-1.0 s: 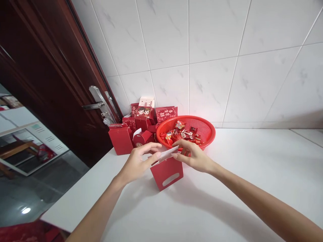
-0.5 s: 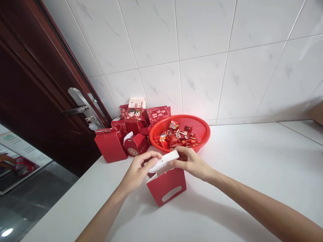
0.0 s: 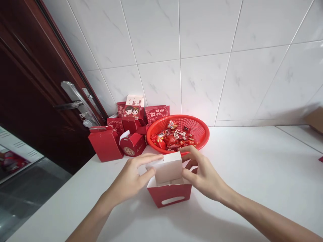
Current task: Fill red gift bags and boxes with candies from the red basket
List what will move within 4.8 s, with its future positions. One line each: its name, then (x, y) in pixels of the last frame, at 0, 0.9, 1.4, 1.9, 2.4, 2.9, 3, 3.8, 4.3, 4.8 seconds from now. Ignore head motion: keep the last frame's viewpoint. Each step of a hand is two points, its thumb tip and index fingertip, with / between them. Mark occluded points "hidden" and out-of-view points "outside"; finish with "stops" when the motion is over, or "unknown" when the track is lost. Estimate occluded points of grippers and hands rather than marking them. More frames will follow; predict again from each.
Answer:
left hand: (156, 167)/(165, 158) (166, 157)/(174, 153) (170, 145)/(170, 133) (187, 136)/(186, 130) (174, 153)/(175, 138) (172, 132)/(171, 125) (178, 136)/(179, 128) (170, 123)/(171, 123) (166, 140)/(171, 139) (163, 145)/(167, 140)
right hand: (184, 171)/(180, 155) (192, 166)/(189, 171) (189, 168)/(187, 171) stops

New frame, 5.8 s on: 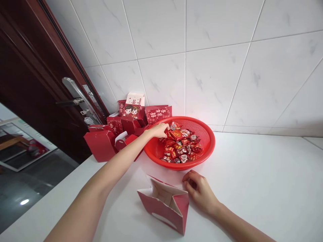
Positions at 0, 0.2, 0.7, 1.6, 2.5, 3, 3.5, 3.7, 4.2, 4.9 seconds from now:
large red snack packet with gold emblem: hidden hidden hidden (200, 129) (204, 123) (200, 126) (204, 123) (207, 123) (206, 123) (201, 125)
bunch of small red wrapped candies: hidden hidden hidden hidden (185, 131) (195, 123) (198, 124) (202, 123) (200, 123) (193, 124)
left hand: (165, 137)/(169, 131) (168, 139)/(173, 131) (173, 132)/(176, 132) (198, 130)/(200, 117) (187, 134)/(190, 134) (198, 126)/(195, 120) (195, 121)/(193, 120) (193, 141)/(194, 141) (190, 148)/(195, 148) (193, 118)/(190, 118)
right hand: (187, 183)/(183, 186) (187, 183)/(183, 186) (187, 183)/(183, 186) (193, 133)/(195, 126) (202, 123)/(204, 123) (199, 120)/(206, 115) (201, 122)/(202, 121) (203, 121)/(206, 122) (203, 122)/(206, 123) (198, 124)/(201, 125)

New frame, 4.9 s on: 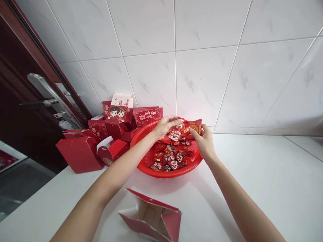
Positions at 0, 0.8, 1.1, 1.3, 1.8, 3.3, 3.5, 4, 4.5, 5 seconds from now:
large red snack packet with gold emblem: (193, 128) (192, 129) (192, 129) (194, 129) (195, 128) (199, 127) (199, 127) (199, 127) (198, 127) (187, 131)
bunch of small red wrapped candies: (185, 128) (184, 131) (184, 130) (185, 130) (186, 128) (191, 126) (191, 127) (190, 126) (189, 126) (172, 136)
left hand: (184, 121)/(182, 121) (187, 125)/(187, 127) (187, 130)/(186, 121) (189, 132)/(186, 127) (189, 133)/(190, 124) (189, 138)/(183, 139) (187, 138)/(184, 137) (186, 139)/(183, 137) (185, 124)/(181, 128) (168, 126)/(165, 134)
right hand: (190, 127)/(193, 127) (187, 128)/(191, 129) (188, 128)/(192, 130) (188, 128)/(193, 130) (188, 126)/(193, 128) (195, 124)/(198, 127) (194, 124)/(198, 128) (195, 124)/(197, 127) (194, 124)/(197, 126) (181, 130)/(186, 131)

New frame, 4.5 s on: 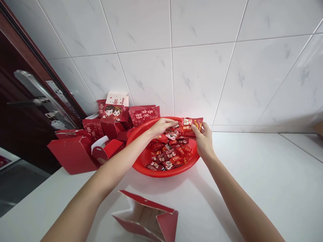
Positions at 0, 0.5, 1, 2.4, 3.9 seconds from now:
red gift bag with window: (147, 218) (147, 218) (147, 218) (156, 227) (153, 206)
large red snack packet with gold emblem: (195, 126) (183, 129) (150, 172) (142, 190) (150, 210)
bunch of small red wrapped candies: (186, 125) (168, 135) (118, 178) outside outside
left hand: (182, 123)/(178, 126) (164, 125)/(161, 133) (115, 179)/(120, 154) outside outside
right hand: (191, 123)/(194, 125) (178, 129)/(182, 130) (144, 181)/(149, 157) (151, 201)/(153, 204) (155, 192)/(153, 213)

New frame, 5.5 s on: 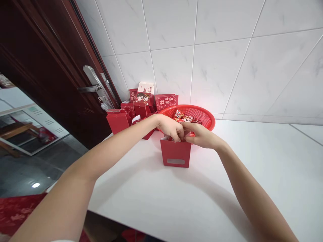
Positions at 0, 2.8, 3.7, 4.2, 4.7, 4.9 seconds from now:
red gift bag with window: (176, 152) (174, 152) (185, 147) (183, 149) (184, 153) (191, 148)
right hand: (187, 138)/(179, 136) (187, 135)/(177, 131) (193, 128)/(188, 125) (194, 138)/(189, 124) (192, 138)/(194, 137) (197, 134)/(200, 133)

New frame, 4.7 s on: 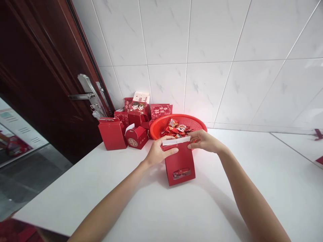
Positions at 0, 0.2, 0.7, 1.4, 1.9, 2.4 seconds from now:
red gift bag with window: (179, 162) (186, 157) (186, 164) (185, 166) (265, 142) (294, 151)
left hand: (178, 149)/(175, 139) (177, 147)/(179, 140) (176, 146)/(180, 146) (177, 148)/(181, 141) (174, 143)/(175, 143) (171, 142)/(171, 142)
right hand: (186, 147)/(188, 146) (191, 143)/(194, 142) (189, 143)/(189, 138) (187, 148)/(188, 148) (278, 133)/(278, 137) (285, 150)/(284, 144)

